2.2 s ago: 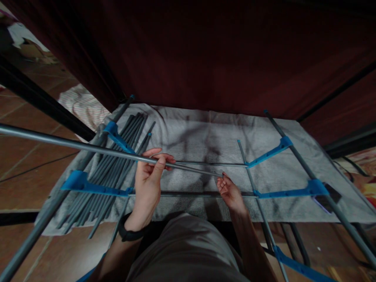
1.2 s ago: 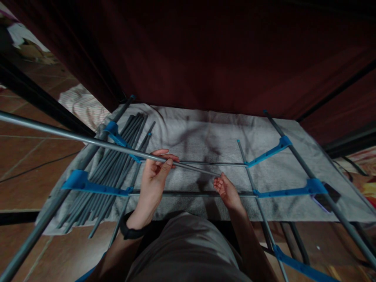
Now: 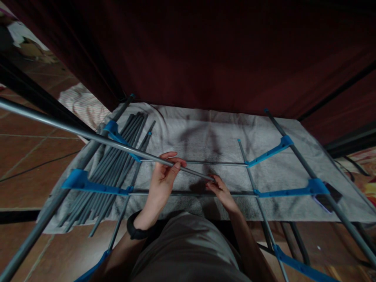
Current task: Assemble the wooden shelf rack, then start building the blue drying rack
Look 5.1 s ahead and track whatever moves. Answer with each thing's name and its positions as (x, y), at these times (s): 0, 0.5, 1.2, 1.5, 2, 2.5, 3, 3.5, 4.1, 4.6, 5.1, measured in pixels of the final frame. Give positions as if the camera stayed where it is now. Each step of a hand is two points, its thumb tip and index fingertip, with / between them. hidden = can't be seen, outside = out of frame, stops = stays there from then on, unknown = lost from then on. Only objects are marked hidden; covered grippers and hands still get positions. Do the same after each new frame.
gray metal rod: (129, 150) (135, 148) (138, 148) (138, 150) (138, 148) (143, 134) (166, 118) (168, 115) (219, 121) (231, 151) (213, 151)
left hand: (181, 164)/(177, 155) (189, 168)/(185, 159) (193, 171)/(191, 164) (192, 170)/(189, 162) (189, 169)/(186, 161) (192, 170)/(190, 159) (197, 172)/(197, 162) (196, 173)/(197, 162) (192, 171)/(195, 160) (184, 168)/(188, 157) (180, 171)/(185, 164)
right hand: (208, 184)/(207, 177) (204, 185)/(204, 179) (204, 185)/(202, 180) (204, 187)/(203, 178) (204, 187)/(202, 178) (201, 186)/(198, 179) (196, 185)/(193, 178) (196, 187)/(192, 179) (202, 183)/(198, 176) (209, 180)/(205, 176) (211, 180)/(208, 176)

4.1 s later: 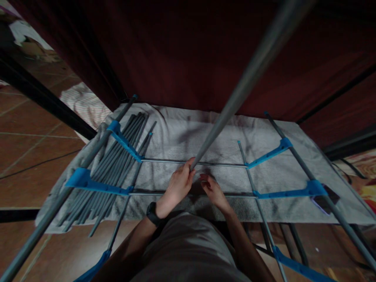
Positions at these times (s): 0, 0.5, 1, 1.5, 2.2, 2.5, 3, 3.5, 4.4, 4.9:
gray metal rod: (220, 123) (231, 153) (214, 152) (208, 153) (201, 169) (197, 169) (193, 170) (192, 170) (199, 172) (198, 172)
left hand: (193, 172)/(196, 160) (184, 169)/(189, 158) (180, 171)/(185, 164) (176, 174)/(182, 167) (174, 177)/(182, 172) (170, 178)/(178, 173) (166, 178)/(174, 174) (164, 177)/(171, 173) (161, 176)/(164, 173) (157, 174)/(160, 171)
right hand: (202, 184)/(199, 177) (209, 181)/(205, 177) (211, 180)/(208, 177) (210, 180)/(208, 177) (214, 177)/(214, 173) (217, 176)/(217, 171) (221, 171)/(222, 171) (221, 168)/(221, 171) (226, 173)/(226, 173) (229, 172)/(230, 173)

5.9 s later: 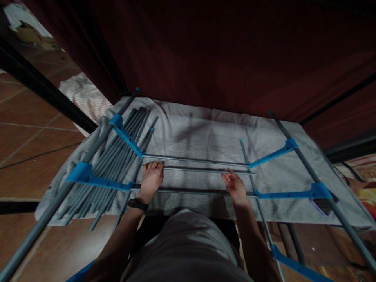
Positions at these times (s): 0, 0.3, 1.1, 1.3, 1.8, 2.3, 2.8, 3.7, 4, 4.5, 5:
left hand: (161, 170)/(163, 167) (162, 170)/(165, 168) (163, 172)/(169, 167) stops

